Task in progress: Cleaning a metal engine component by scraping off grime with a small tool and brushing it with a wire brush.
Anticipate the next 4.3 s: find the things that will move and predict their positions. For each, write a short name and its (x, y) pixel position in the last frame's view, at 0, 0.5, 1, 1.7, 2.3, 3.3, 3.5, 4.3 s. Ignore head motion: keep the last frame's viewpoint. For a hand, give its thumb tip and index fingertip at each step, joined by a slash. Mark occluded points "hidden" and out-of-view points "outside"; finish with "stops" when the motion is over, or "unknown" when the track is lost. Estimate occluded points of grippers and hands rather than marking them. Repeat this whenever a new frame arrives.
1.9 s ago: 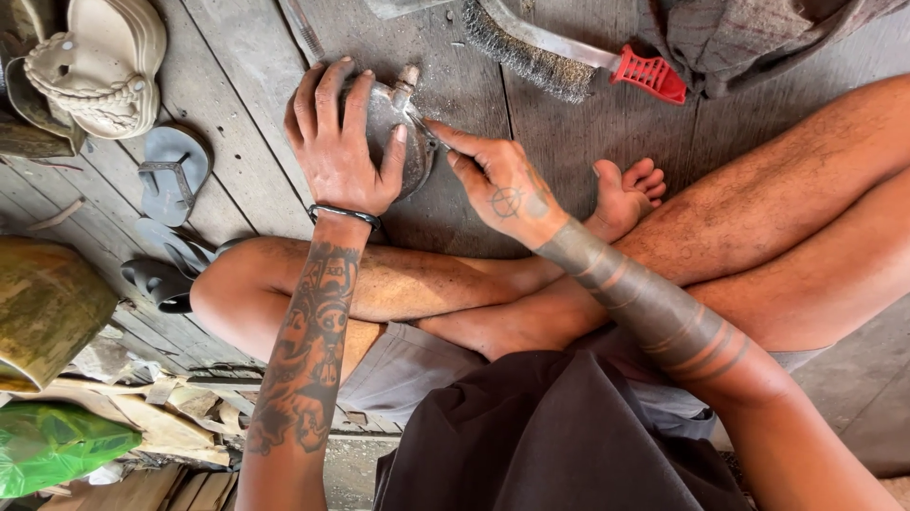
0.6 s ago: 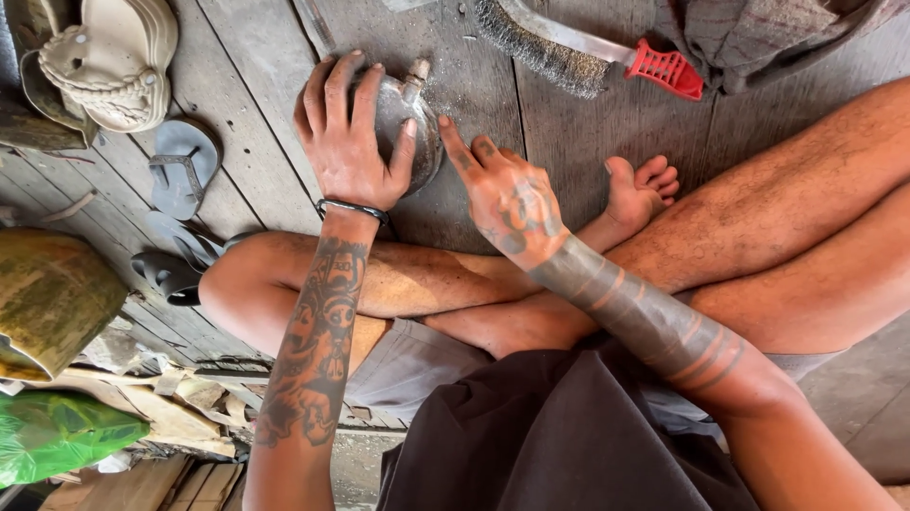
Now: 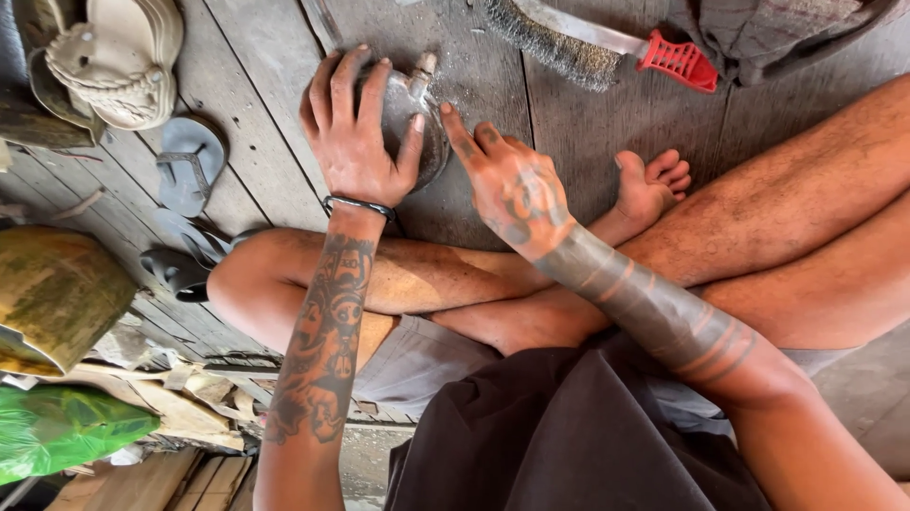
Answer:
small thin metal scraper: (437, 104) (438, 104) (438, 102) (443, 94) (443, 108) (449, 119) (443, 105) (448, 114)
right hand: (488, 165)/(446, 107) (492, 164)/(447, 106) (491, 162)/(449, 107) (492, 156)/(450, 96) (494, 162)/(452, 110) (497, 181)/(458, 124) (488, 167)/(449, 108) (493, 177)/(455, 119)

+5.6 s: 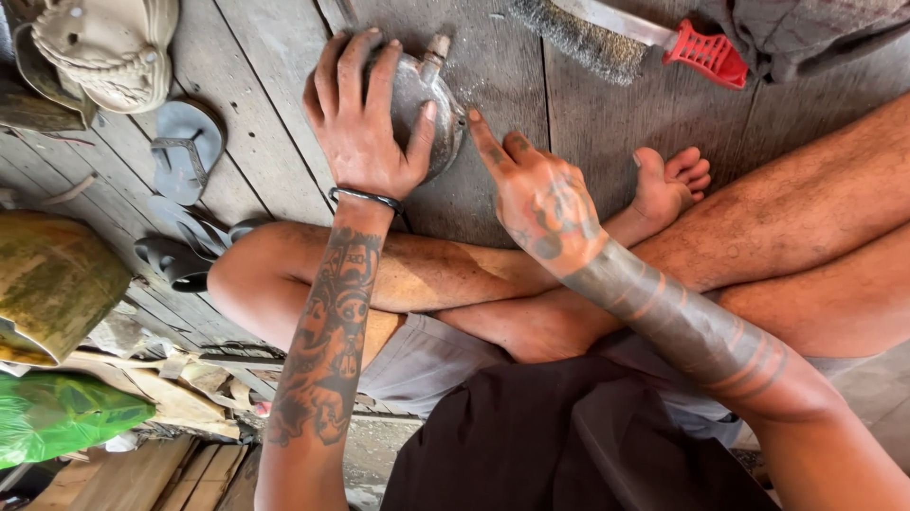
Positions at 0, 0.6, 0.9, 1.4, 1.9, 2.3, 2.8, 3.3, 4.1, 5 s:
round metal engine cover: (415, 116) (414, 118) (414, 117) (414, 120) (413, 121) (416, 129) stops
small thin metal scraper: (466, 108) (460, 104) (468, 120) (467, 118) (475, 121) (482, 144) (481, 151) (480, 151) (472, 147) (483, 154)
left hand: (433, 104)/(399, 46) (432, 103)/(398, 48) (431, 103)/(399, 46) (433, 103)/(402, 49) (432, 103)/(401, 47) (446, 126)/(426, 64) stops
right hand: (512, 179)/(475, 114) (506, 164)/(468, 106) (520, 160)/(474, 119) (525, 154)/(474, 117) (534, 154)/(544, 168) (523, 149)/(482, 140) (509, 164)/(480, 146) (511, 163)/(478, 146) (523, 166)/(481, 142) (527, 174)/(487, 150)

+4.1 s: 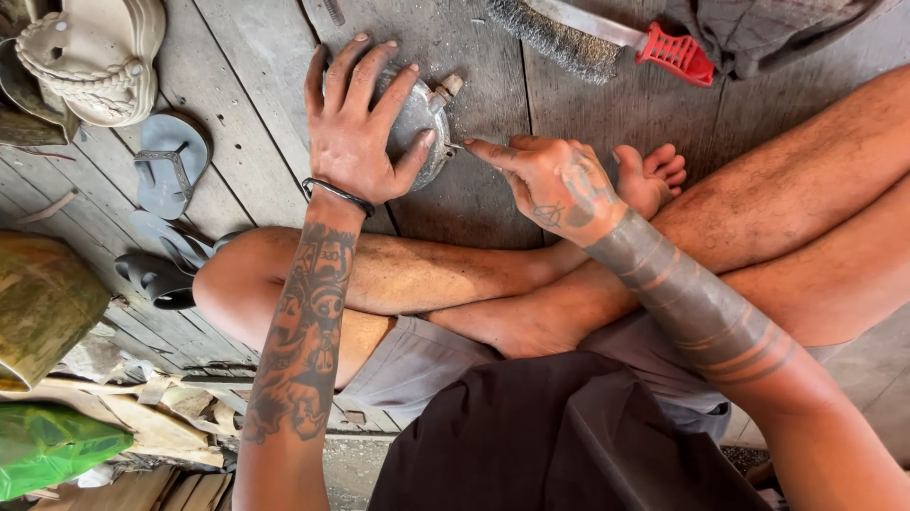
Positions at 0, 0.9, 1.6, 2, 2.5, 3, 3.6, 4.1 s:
small thin metal scraper: (461, 146) (471, 151) (476, 108) (484, 137) (467, 127) (459, 130) (456, 129) (463, 141)
left hand: (432, 128)/(416, 68) (432, 125)/(417, 66) (432, 128)/(415, 67) (406, 94)/(368, 43) (396, 83)/(351, 47) (396, 81)/(359, 42) (396, 81)/(358, 43) (406, 83)/(366, 46)
right hand: (511, 163)/(470, 141) (515, 168)/(476, 147) (523, 148)/(487, 102) (521, 176)/(492, 133) (500, 173)/(473, 125) (493, 178)/(464, 129) (492, 177)/(462, 128) (480, 171)/(460, 130)

